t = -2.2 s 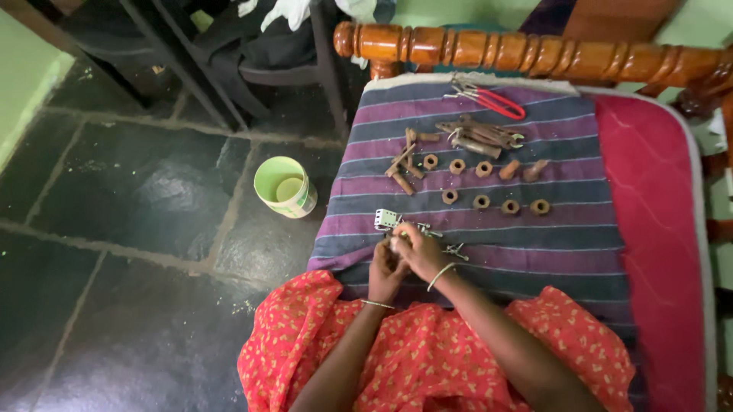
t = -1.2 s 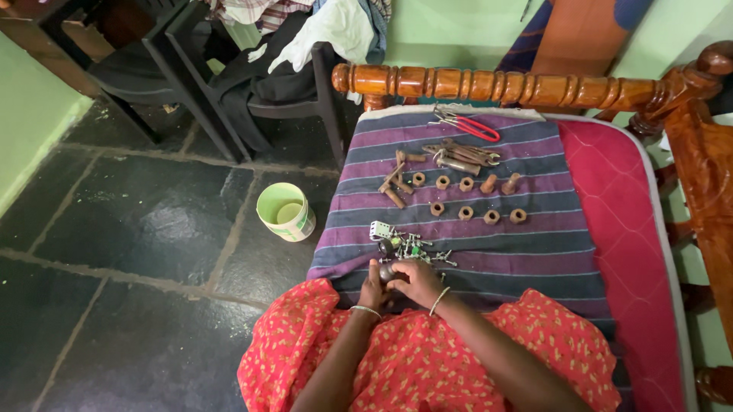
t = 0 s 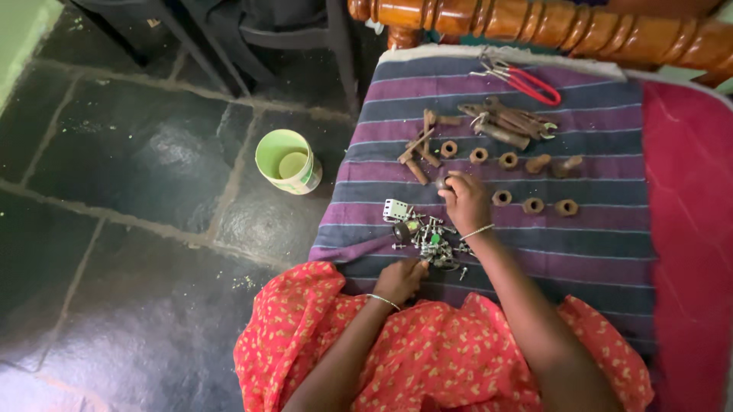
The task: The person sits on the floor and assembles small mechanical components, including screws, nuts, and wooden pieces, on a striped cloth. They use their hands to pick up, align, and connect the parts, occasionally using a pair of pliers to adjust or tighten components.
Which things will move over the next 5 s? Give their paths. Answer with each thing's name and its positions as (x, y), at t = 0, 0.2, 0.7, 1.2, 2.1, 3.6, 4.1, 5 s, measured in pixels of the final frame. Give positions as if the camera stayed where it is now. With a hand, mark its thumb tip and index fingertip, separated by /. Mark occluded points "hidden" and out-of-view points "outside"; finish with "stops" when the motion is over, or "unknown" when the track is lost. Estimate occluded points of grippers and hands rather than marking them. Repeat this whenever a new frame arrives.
black and brass valve fitting: (405, 230) (405, 230) (405, 230) (401, 237) (431, 277) (426, 266) (421, 271) (431, 261)
left hand: (426, 263)/(422, 277) (425, 263)/(422, 277) (426, 263)/(423, 276) (421, 265)/(420, 276) (424, 279)/(423, 274) (415, 268)/(416, 255) (415, 262)/(420, 260) (420, 268)/(421, 271)
right hand: (441, 190)/(448, 184) (441, 184)/(440, 180) (441, 185)/(439, 179) (403, 247)/(394, 227) (433, 261)/(430, 273) (421, 276)/(423, 260) (429, 269)/(432, 273) (444, 257)/(440, 266)

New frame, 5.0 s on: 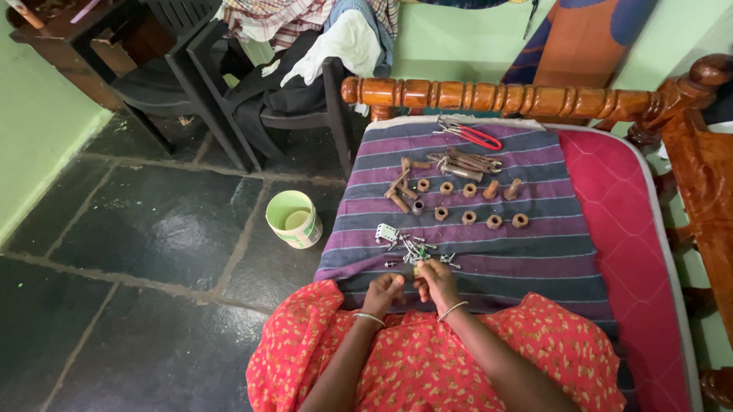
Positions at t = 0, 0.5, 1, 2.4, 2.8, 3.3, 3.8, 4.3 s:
left hand: (403, 278)/(405, 283) (410, 287)/(409, 283) (387, 270)/(402, 280) (405, 283)/(401, 273) (400, 275)/(399, 272) (404, 281)/(402, 267) (397, 274)/(402, 278) (405, 280)/(404, 272)

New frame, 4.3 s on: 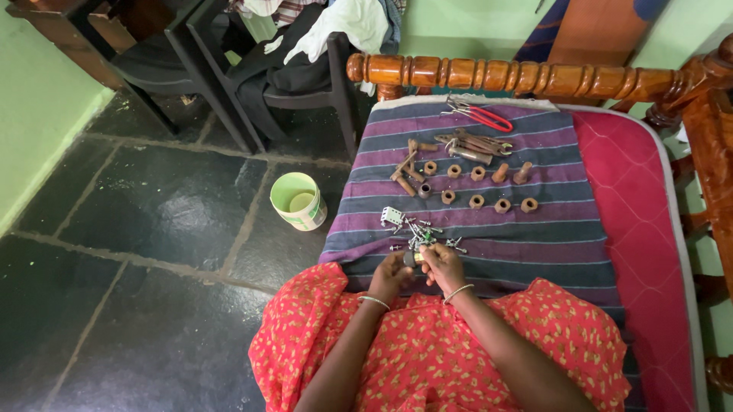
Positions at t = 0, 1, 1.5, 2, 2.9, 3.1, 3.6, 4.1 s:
black and brass valve fitting: (412, 259) (412, 260) (410, 260) (414, 266) (565, 209) (557, 207) (549, 214) (547, 214)
left hand: (410, 266)/(410, 257) (405, 262)/(411, 263) (409, 270)/(408, 256) (393, 257)/(405, 287) (400, 264)/(407, 274) (403, 266)/(408, 275) stops
right hand: (423, 248)/(425, 261) (423, 249)/(425, 261) (421, 250)/(423, 261) (411, 262)/(417, 261) (557, 203)/(564, 200) (550, 206)/(561, 205) (538, 223)/(548, 206) (538, 223)/(547, 206)

